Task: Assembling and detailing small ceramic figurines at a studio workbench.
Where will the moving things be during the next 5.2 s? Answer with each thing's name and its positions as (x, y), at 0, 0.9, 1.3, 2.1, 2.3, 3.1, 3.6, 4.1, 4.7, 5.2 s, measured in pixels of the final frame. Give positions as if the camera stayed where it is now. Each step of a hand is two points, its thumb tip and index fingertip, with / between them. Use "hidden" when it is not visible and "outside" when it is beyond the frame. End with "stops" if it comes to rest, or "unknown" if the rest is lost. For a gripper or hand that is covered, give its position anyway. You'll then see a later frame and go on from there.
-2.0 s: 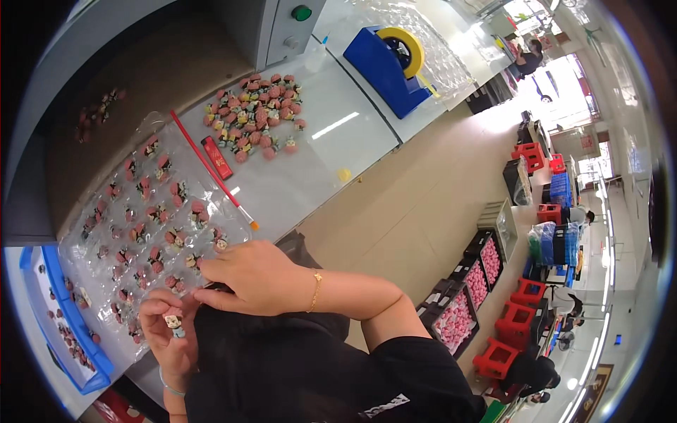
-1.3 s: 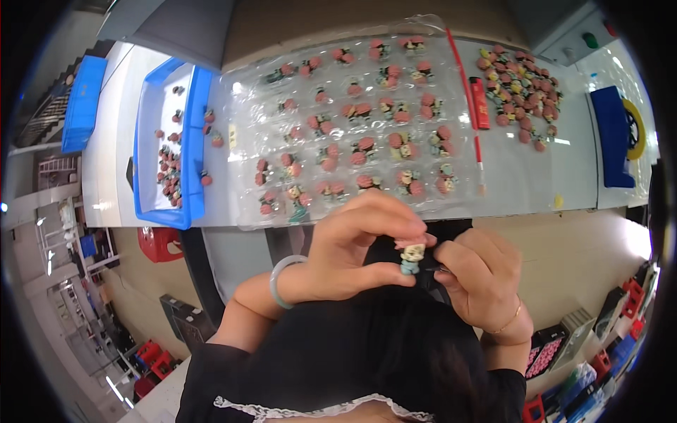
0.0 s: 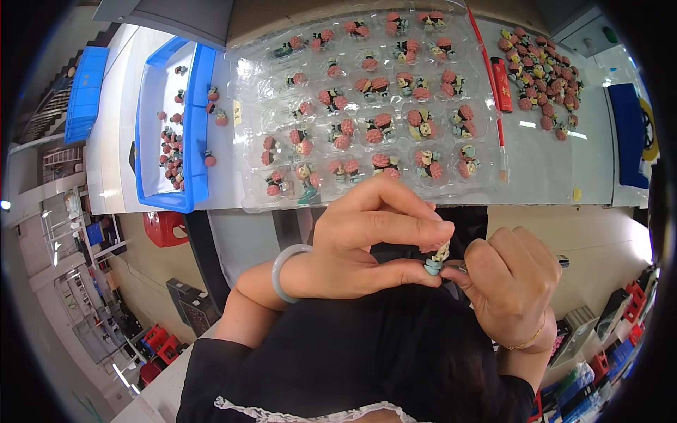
pink-haired figurine with teal base: (438, 255) (438, 252) (437, 251) (420, 242) (423, 244) (421, 241) (417, 238) (421, 235) (425, 240) (425, 240)
black craft knife: (465, 264) (465, 266) (464, 265) (460, 250) (463, 251) (495, 248) (489, 242) (467, 246) stops
right hand: (446, 274)/(485, 267) (444, 273)/(483, 266) (448, 265)/(481, 262) (449, 260)/(458, 223) (455, 262)/(460, 224) (457, 264)/(459, 223) (450, 258)/(453, 220) (451, 252)/(474, 231) (446, 250)/(477, 246) (446, 255)/(475, 248)

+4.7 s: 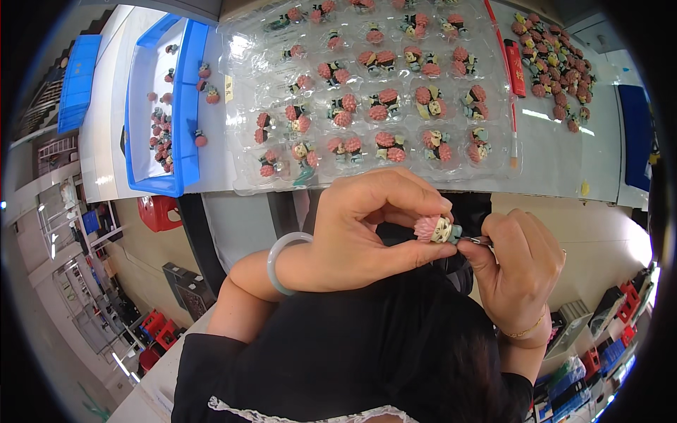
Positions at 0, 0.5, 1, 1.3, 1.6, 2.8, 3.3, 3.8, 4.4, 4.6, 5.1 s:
right hand: (458, 241)/(492, 238) (457, 246)/(489, 240) (456, 245)/(488, 240) (455, 246)/(490, 246) (454, 245)/(489, 245) (456, 244)/(488, 241) (454, 247)/(489, 243) (454, 248)/(489, 251) (448, 251)/(485, 249) (449, 250)/(489, 244) (461, 250)/(496, 240)

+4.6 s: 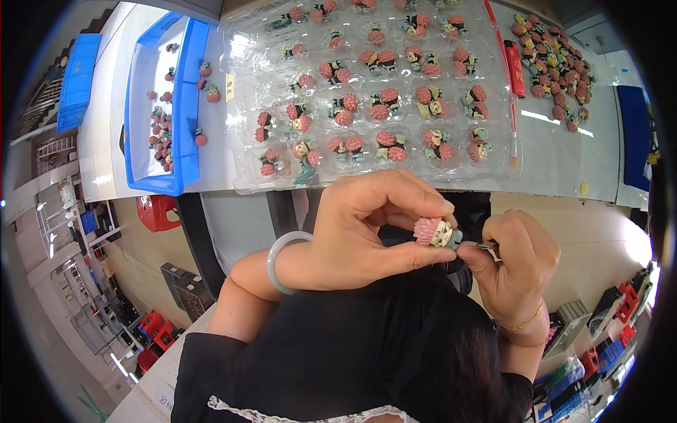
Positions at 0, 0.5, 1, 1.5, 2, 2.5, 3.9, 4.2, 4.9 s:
pink-haired figurine with teal base: (438, 234) (444, 224) (443, 225) (442, 234) (443, 236) (442, 235) (439, 244) stops
black craft knife: (489, 247) (487, 247) (483, 249) (481, 250) (478, 253) (479, 253) (477, 251) (476, 251) (471, 253)
left hand: (436, 264)/(441, 211) (436, 254)/(452, 192) (434, 245)/(451, 206) (434, 227)/(452, 226) (434, 229)/(451, 227) (435, 223)/(450, 225) (433, 218)/(448, 234) unknown
right hand: (451, 248)/(490, 242) (463, 248)/(498, 238) (460, 256)/(508, 248) (470, 263)/(502, 223) (466, 266)/(500, 229) (466, 265)/(500, 231) (452, 259)/(504, 246) (451, 256)/(501, 245) (441, 269)/(492, 256)

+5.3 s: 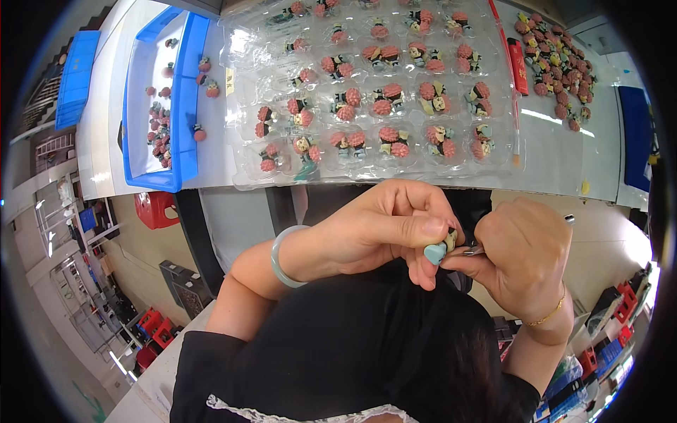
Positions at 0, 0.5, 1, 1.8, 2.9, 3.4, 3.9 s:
pink-haired figurine with teal base: (442, 245) (445, 225) (444, 231) (445, 225) (440, 202) (442, 209) (449, 240)
black craft knife: (475, 251) (490, 247) (485, 254) (484, 251) (558, 265) (548, 134) (478, 248)
red paintbrush: (511, 71) (511, 71) (511, 71) (511, 71) (569, 251) (547, 68) (518, 70)
left hand: (439, 219)/(448, 231) (433, 243)/(454, 198) (433, 270)/(451, 206) (435, 256)/(448, 198) (435, 222)/(438, 183) (434, 226)/(444, 180) (441, 259)/(461, 199)
right hand: (443, 262)/(494, 249) (451, 262)/(506, 245) (458, 257)/(514, 253) (468, 248)/(513, 242) (540, 224)/(542, 214) (549, 138)/(550, 135) (461, 257)/(489, 241)

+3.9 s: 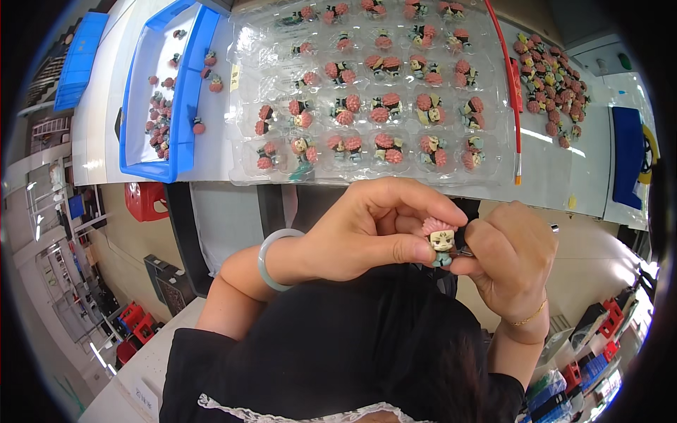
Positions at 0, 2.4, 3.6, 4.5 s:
pink-haired figurine with teal base: (440, 240) (442, 244) (444, 244) (406, 211)
black craft knife: (467, 252) (465, 261) (467, 261) (629, 217)
left hand: (432, 257)/(452, 203) (434, 265)/(454, 223) (435, 265)/(453, 223) (399, 228)/(408, 183)
right hand: (449, 259)/(477, 245) (441, 269)/(476, 248) (443, 269)/(478, 250) (622, 197)/(627, 195)

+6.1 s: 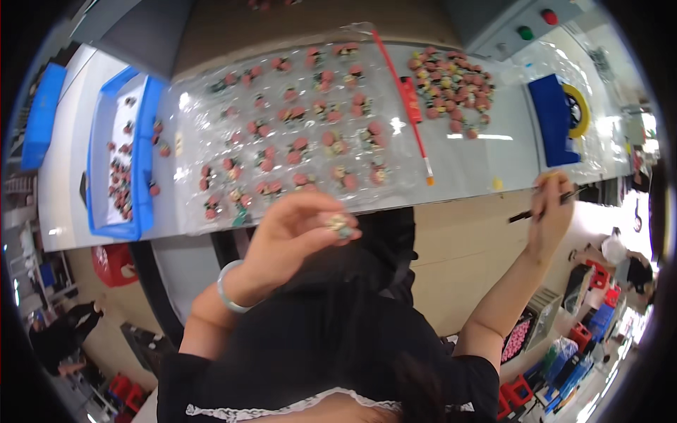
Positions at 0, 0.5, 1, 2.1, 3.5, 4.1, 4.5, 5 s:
pink-haired figurine with teal base: (340, 224) (355, 226) (356, 227) (376, 232) (477, 124) stops
black craft knife: (542, 208) (403, 236) (397, 222) (412, 241) (461, 187) (458, 181) (463, 185) (462, 188)
piece of yellow tape: (532, 174) (362, 243) (357, 236) (368, 237) hidden hidden hidden hidden
left hand: (327, 236)/(332, 207) (347, 242)/(357, 206) (356, 251)/(366, 204) (357, 222)/(369, 213) (72, 236)/(53, 179) (114, 147)/(112, 131) (215, 105)/(216, 98) (221, 105)/(217, 75)
right hand: (551, 178)/(546, 180) (362, 248)/(379, 237) (366, 237)/(382, 226) (376, 245)/(379, 217) (441, 186)/(453, 196) stops

